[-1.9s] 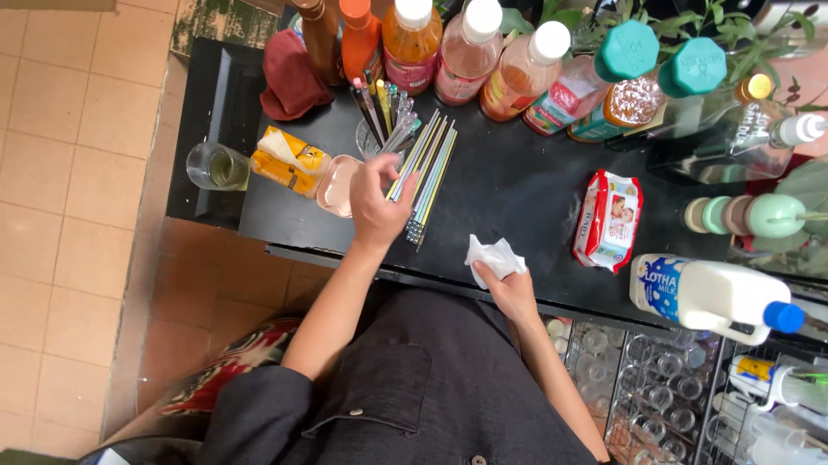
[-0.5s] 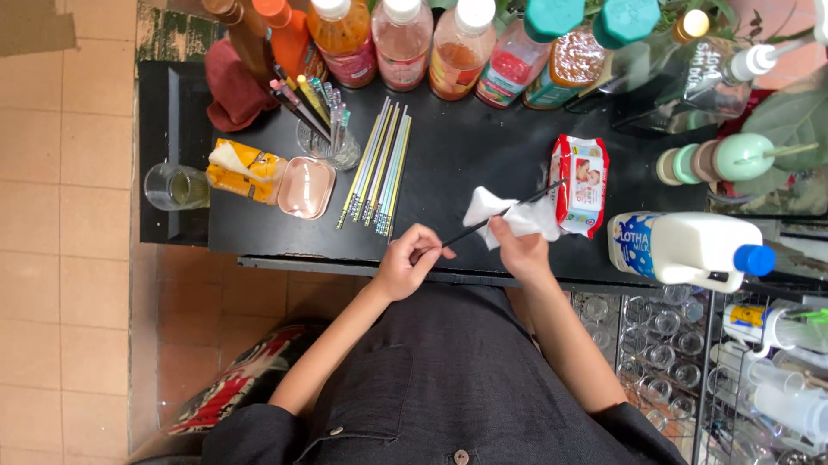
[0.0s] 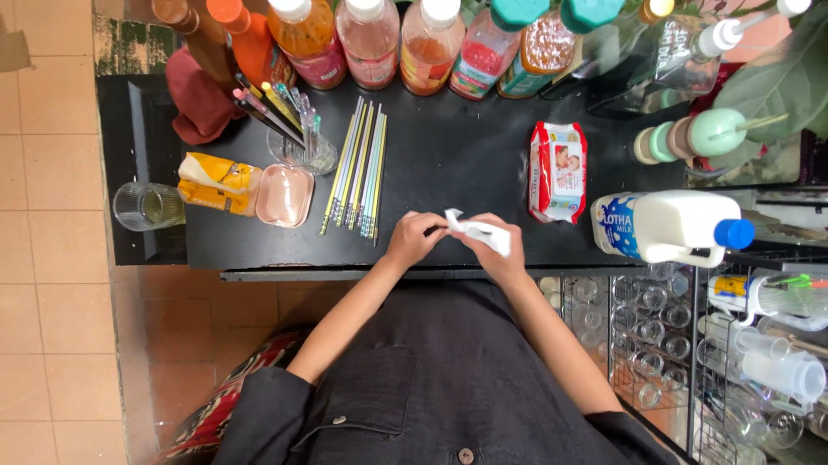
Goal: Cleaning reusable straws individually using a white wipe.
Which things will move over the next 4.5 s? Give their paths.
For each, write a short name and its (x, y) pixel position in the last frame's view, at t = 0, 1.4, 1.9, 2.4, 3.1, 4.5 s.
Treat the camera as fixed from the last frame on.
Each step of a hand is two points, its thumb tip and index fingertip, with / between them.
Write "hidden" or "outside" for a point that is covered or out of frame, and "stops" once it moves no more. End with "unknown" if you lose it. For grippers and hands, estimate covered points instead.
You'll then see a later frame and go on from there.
white wipe: (480, 232) (477, 257) (488, 243) (477, 214) (732, 162) (449, 211)
thin black straw: (453, 229) (444, 214) (448, 211) (460, 216) (451, 203) (458, 207)
left hand: (448, 229)/(448, 223) (441, 214)/(443, 208) (447, 215)/(440, 213) (447, 210)/(440, 207) (443, 202)/(437, 199) (434, 204)/(434, 201)
right hand: (460, 234)/(464, 225) (451, 245)/(453, 230) (468, 239)/(463, 222) (459, 219)/(454, 207) (720, 195)/(724, 155) (439, 207)/(436, 202)

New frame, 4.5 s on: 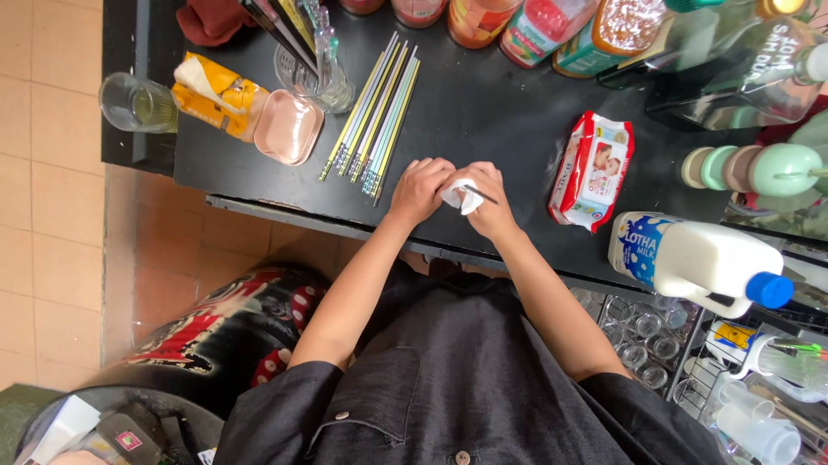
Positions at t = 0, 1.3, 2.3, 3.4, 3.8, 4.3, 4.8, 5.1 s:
white wipe: (462, 195) (558, 190) (476, 195) (576, 216) (482, 208) (482, 219) (467, 215) (482, 246)
thin black straw: (471, 191) (421, 118) (414, 132) stops
thin black straw: hidden hidden (317, 58) (490, 204) (474, 200) (467, 206) (459, 209) (466, 193)
left hand: (447, 182)/(447, 179) (395, 186)/(395, 167) (334, 51)/(324, 42) (456, 208)/(472, 202) (457, 200)/(461, 197) stops
right hand: (452, 188)/(451, 182) (551, 188)/(540, 174) (475, 196)/(465, 184) (553, 215)/(555, 215) (445, 192)/(469, 211) (437, 196)/(470, 216) (436, 194)/(460, 217) (442, 209)/(472, 230)

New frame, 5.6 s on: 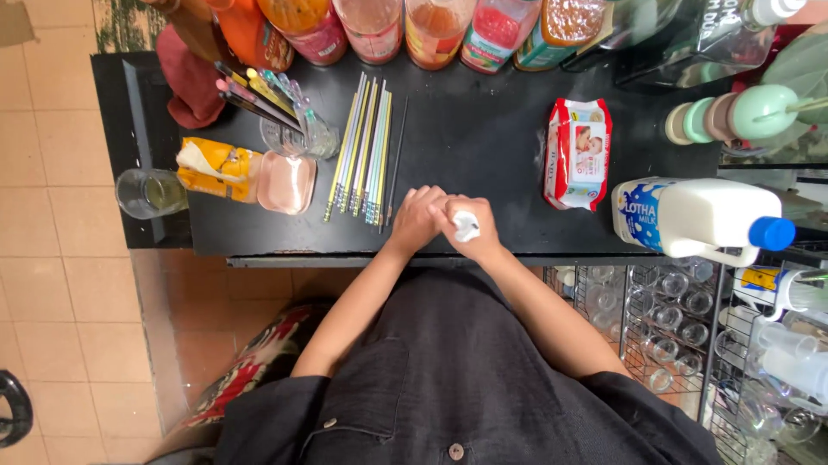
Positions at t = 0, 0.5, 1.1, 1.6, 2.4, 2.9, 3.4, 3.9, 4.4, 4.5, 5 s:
white wipe: (466, 226) (472, 222) (500, 234) (472, 213) (517, 212) (514, 201) (540, 194) (461, 218) (440, 208) (439, 207) (473, 196)
thin black straw: (464, 225) (476, 226) (465, 206) (474, 209) (476, 200) (491, 205) (435, 163) (434, 167) (490, 206) (453, 215) (412, 157)
left hand: (452, 212)/(447, 210) (455, 203)/(460, 193) (456, 206)/(461, 199) (447, 213)/(442, 214) (465, 204)/(466, 198) (469, 204)/(471, 200) (461, 213)/(464, 211) (442, 226)/(448, 227) (439, 243)/(438, 235) (443, 243)/(448, 234) (427, 216)/(430, 213)
right hand: (431, 211)/(456, 226) (440, 211)/(460, 222) (455, 212)/(487, 232) (440, 200)/(461, 219) (507, 207)/(501, 190) (494, 209)/(473, 192) (497, 214)/(477, 224) (438, 258)/(432, 238) (471, 197)/(453, 174) (468, 204)/(445, 177) (508, 186)/(483, 181)

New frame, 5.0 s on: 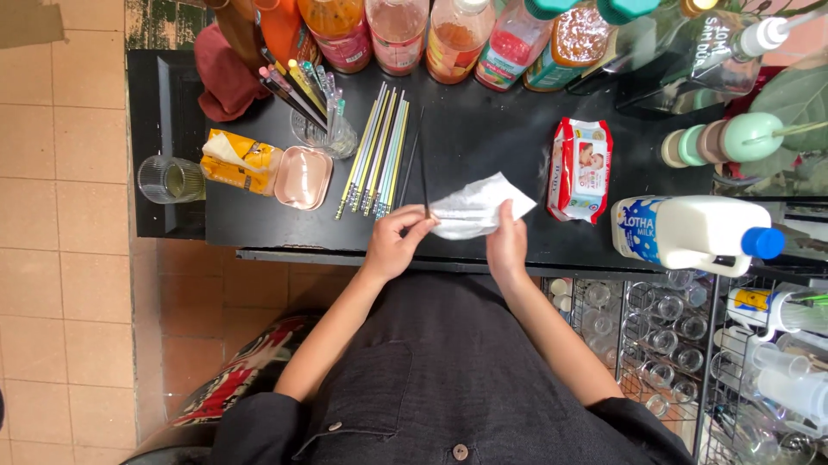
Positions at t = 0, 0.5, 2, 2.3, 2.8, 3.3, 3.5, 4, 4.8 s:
white wipe: (479, 208) (517, 200) (479, 227) (493, 234) (456, 221) (470, 247) (452, 228) (480, 252) (489, 249)
thin black straw: (423, 165) (471, 234) (468, 211) (455, 207) (455, 204) (456, 213) (457, 213) (460, 214) (466, 213)
left hand: (434, 224)/(436, 222) (467, 242)/(470, 239) (454, 219)/(452, 216) (451, 221)/(454, 213) (451, 222)/(455, 210) (442, 218)/(458, 211) (445, 217)/(452, 211) (455, 216)/(458, 209) (456, 215)/(457, 209)
right hand: (512, 201)/(488, 196) (506, 201)/(514, 176) (469, 224)/(464, 210) (472, 232)/(468, 204) (457, 218)/(450, 205) (458, 235)/(456, 217) (453, 224)/(446, 210) (465, 238)/(466, 223) (471, 238)/(473, 222)

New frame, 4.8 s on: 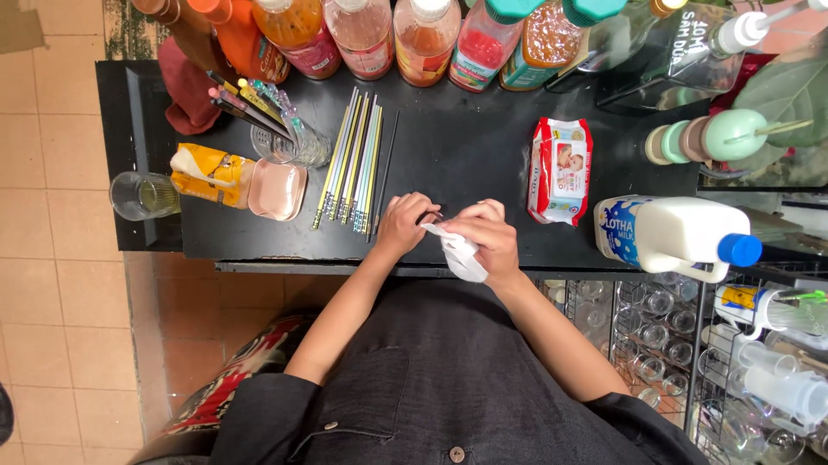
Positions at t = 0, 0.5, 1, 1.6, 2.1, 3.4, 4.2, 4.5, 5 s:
white wipe: (459, 253) (445, 228) (448, 222) (488, 226) (514, 210) (445, 224) (456, 210) (471, 206) (528, 191)
thin black straw: (439, 216) (452, 215) (453, 207) (446, 198) (389, 157) (386, 172) stops
thin black straw: hidden hidden hidden hidden hidden hidden (213, 160) (369, 221) (479, 213)
left hand: (434, 216)/(434, 210) (433, 217)/(434, 212) (434, 214)/(437, 209) (436, 212)/(435, 208) (385, 219)/(382, 201) (259, 97)/(252, 104) (199, 224)/(229, 196) (377, 261)/(383, 258) (457, 227)/(457, 224)
right hand: (442, 242)/(443, 227) (445, 219)/(441, 205) (442, 217)/(442, 204) (502, 206)/(496, 198) (502, 203)/(500, 191) (433, 222)/(432, 206) (443, 207)/(442, 192) (456, 201)/(442, 183) (509, 194)/(487, 185)

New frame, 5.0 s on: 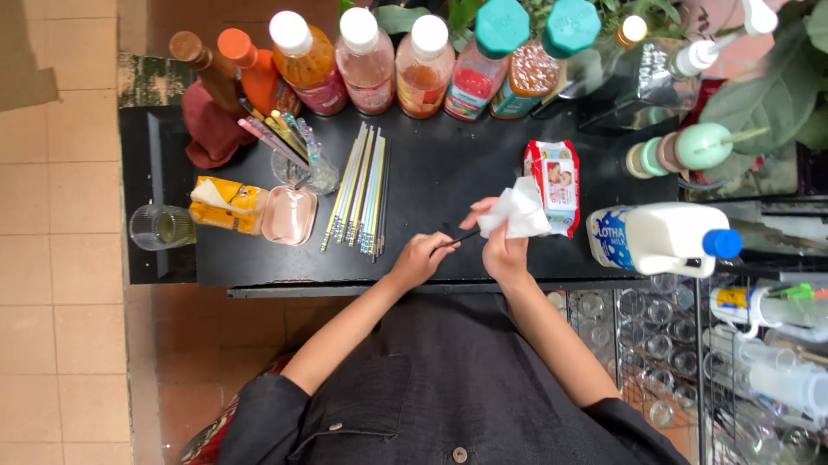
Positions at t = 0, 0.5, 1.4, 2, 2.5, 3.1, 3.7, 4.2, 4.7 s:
white wipe: (516, 211) (456, 239) (465, 245) (472, 230) (497, 249) (462, 248) (473, 261) (512, 246) (478, 233)
thin black straw: (474, 234) (455, 242) (471, 239) (482, 237) (470, 240) (456, 244) (456, 235) (457, 227) (470, 232)
left hand: (453, 249)/(454, 246) (440, 248)/(445, 242) (444, 244)/(439, 233) (457, 235)/(459, 228) (453, 237)/(452, 232) (439, 248)/(443, 244) (444, 243)/(445, 239) (457, 239)/(456, 234) (461, 241)/(457, 233)
right hand: (500, 214)/(479, 207) (455, 251)/(435, 231) (457, 244)/(441, 226) (470, 236)/(448, 223) (469, 254)/(452, 232) (450, 248)/(433, 228) (457, 251)/(442, 235) (482, 248)/(466, 227) (469, 240)/(447, 228)

